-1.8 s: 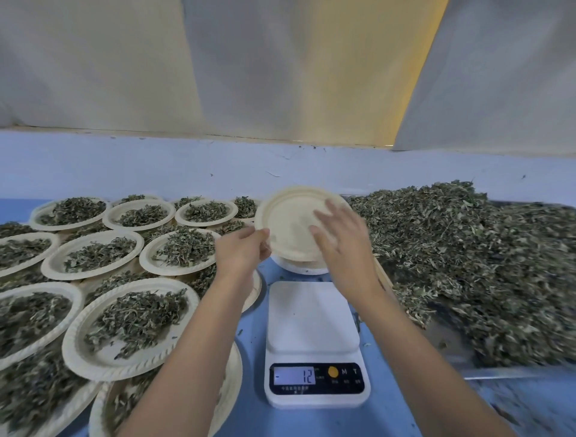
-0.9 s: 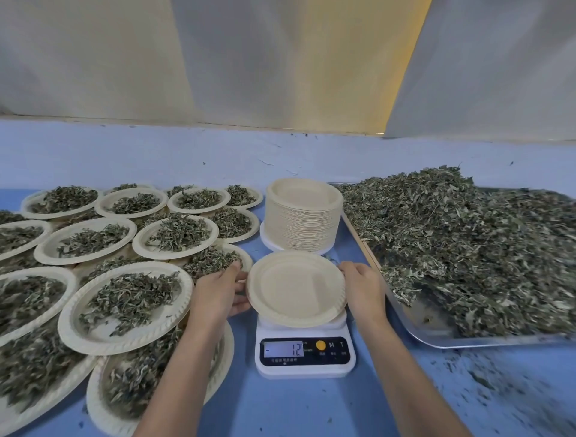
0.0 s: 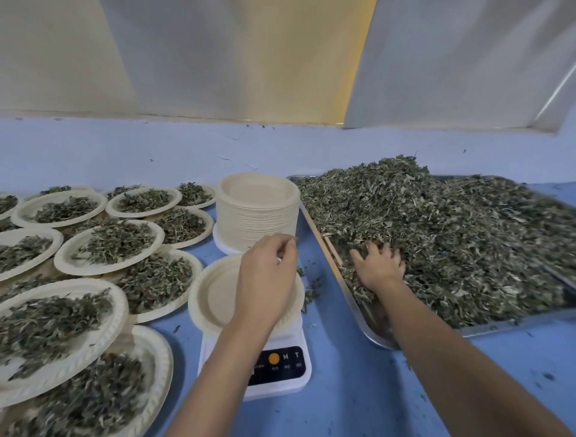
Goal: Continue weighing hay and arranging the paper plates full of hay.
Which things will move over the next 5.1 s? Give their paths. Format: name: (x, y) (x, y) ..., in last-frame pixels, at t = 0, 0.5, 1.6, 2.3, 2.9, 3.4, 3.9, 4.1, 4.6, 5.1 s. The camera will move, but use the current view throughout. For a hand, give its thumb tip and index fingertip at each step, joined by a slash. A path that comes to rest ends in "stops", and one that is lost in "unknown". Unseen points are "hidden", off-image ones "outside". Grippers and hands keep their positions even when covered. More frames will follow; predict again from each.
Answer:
handful of dried green hay: hidden hidden hidden (345, 239) (359, 212) (225, 239) (223, 245) (221, 255) (242, 283) (242, 300)
left hand: (290, 238)/(300, 239) (285, 242)/(300, 244) (284, 206)/(300, 210) (282, 234)/(302, 237) (267, 242)/(286, 243) (197, 209)/(229, 212) (221, 229)/(229, 226) (224, 231)/(230, 226) (196, 226)/(200, 223) (194, 229)/(194, 224)
right hand: (354, 250)/(370, 242) (339, 260)/(342, 238) (312, 221)/(312, 218) (331, 250)/(331, 239) (354, 201)/(350, 205) (232, 209)/(233, 226) (214, 230)/(221, 228) (217, 225)/(222, 232) (239, 232)/(241, 245) (241, 228)/(238, 224)

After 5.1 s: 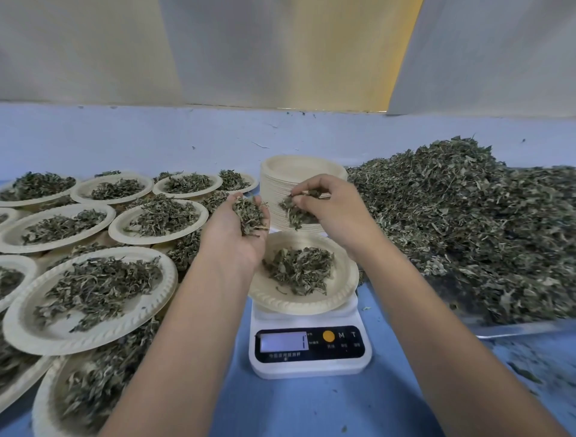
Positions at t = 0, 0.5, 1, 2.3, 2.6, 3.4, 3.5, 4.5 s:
small clump of dried green hay: (248, 215) (244, 216) (243, 218) (243, 222) (243, 222) (263, 222) stops
left hand: (244, 198)/(247, 191) (237, 199)/(242, 193) (236, 205)/(242, 198) (238, 210)/(243, 201) (236, 211)/(243, 202) (261, 202)/(269, 189) (262, 205)/(272, 194) (257, 210)/(266, 209)
right hand: (293, 198)/(291, 193) (305, 204)/(290, 177) (297, 219)/(280, 194) (298, 191)/(283, 188) (297, 196)/(280, 196) (264, 222)/(261, 210) (268, 214)/(263, 206) (299, 200)/(293, 179)

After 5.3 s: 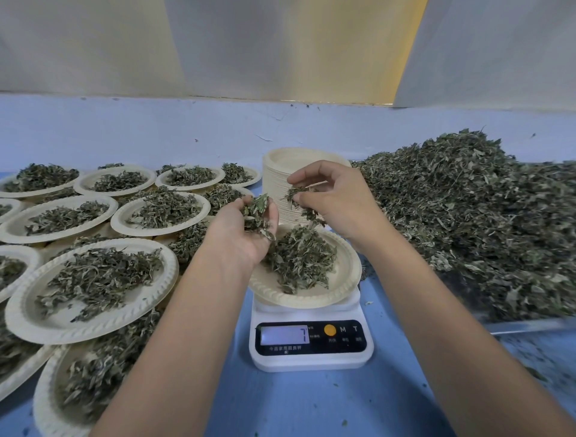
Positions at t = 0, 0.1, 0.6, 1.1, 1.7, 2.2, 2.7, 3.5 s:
small clump of dried green hay: (257, 214) (257, 214) (286, 198) (401, 204) (444, 229) hidden hidden hidden
left hand: (246, 198)/(256, 198) (247, 198)/(257, 198) (277, 185)/(286, 182) (390, 193)/(397, 185) (443, 191)/(443, 202) (441, 222)/(438, 225) (393, 209)/(408, 205) (249, 235)/(256, 218)
right hand: (294, 199)/(290, 181) (294, 198)/(290, 181) (311, 176)/(317, 157) (409, 193)/(408, 174) (451, 210)/(441, 198) (441, 223)/(433, 202) (391, 209)/(381, 197) (346, 223)/(336, 211)

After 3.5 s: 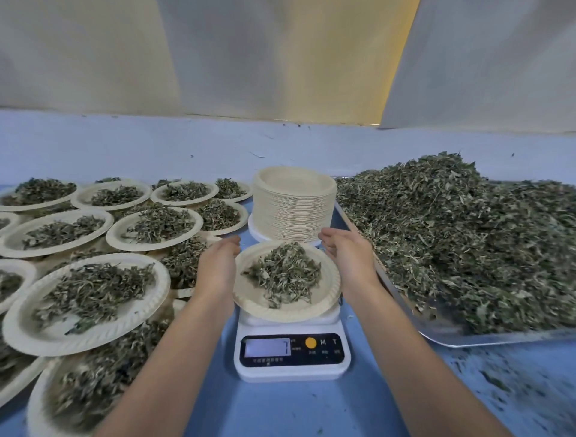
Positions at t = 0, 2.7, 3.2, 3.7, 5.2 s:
beige paper plate: (286, 280) outside stops
beige paper plate: (295, 182) (295, 182) (295, 182) (295, 182) (291, 166)
handful of dried green hay: (284, 272) outside stops
left hand: (237, 251)/(245, 235) outside/(2, 152) (57, 133)/(83, 123) (216, 186)/(234, 173) (237, 207)/(253, 194)

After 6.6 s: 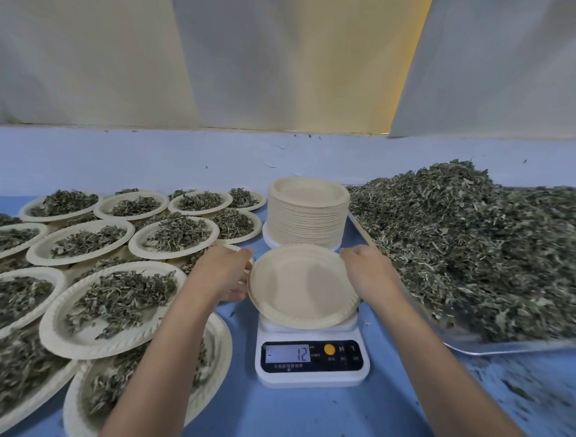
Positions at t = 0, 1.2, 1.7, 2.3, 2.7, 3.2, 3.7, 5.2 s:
handful of dried green hay: hidden hidden hidden (387, 242) (406, 228) (320, 233) (303, 273) (312, 285)
left hand: (251, 250)/(254, 271) (336, 222)/(357, 222) (345, 220)/(363, 221) (340, 218)/(359, 220) (322, 215)/(341, 216) (267, 200)/(287, 199) (262, 200)/(283, 199) (257, 215)/(268, 205)
right hand: (346, 250)/(352, 268) (389, 268)/(418, 248) (370, 245)/(365, 231) (373, 245)/(372, 242) (403, 217)/(404, 221) (308, 203)/(303, 212) (284, 237)/(297, 251) (310, 226)/(292, 219)

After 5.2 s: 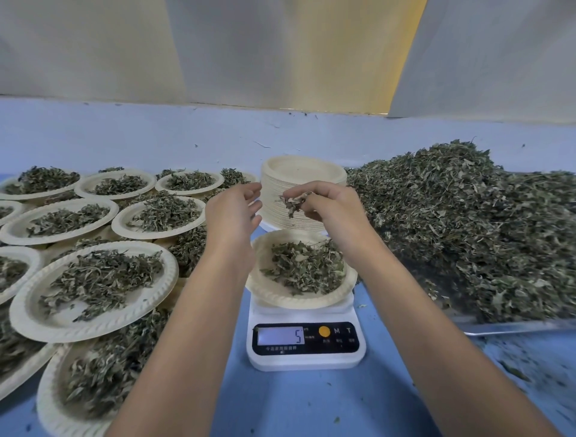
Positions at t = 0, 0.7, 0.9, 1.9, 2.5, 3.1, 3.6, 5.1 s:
pinch of dried green hay: hidden hidden hidden hidden hidden hidden (397, 231) (283, 196)
left hand: (248, 191)/(261, 181) (246, 193)/(262, 183) (252, 195)/(267, 184) (283, 203)/(302, 197) (325, 190)/(346, 185) (329, 192)/(350, 187) (322, 191)/(344, 185) (270, 184)/(280, 185)
right hand: (305, 204)/(286, 195) (307, 204)/(285, 198) (305, 204)/(284, 198) (353, 210)/(336, 203) (411, 236)/(432, 227) (388, 223)/(403, 209) (406, 232)/(390, 224) (272, 201)/(276, 168)

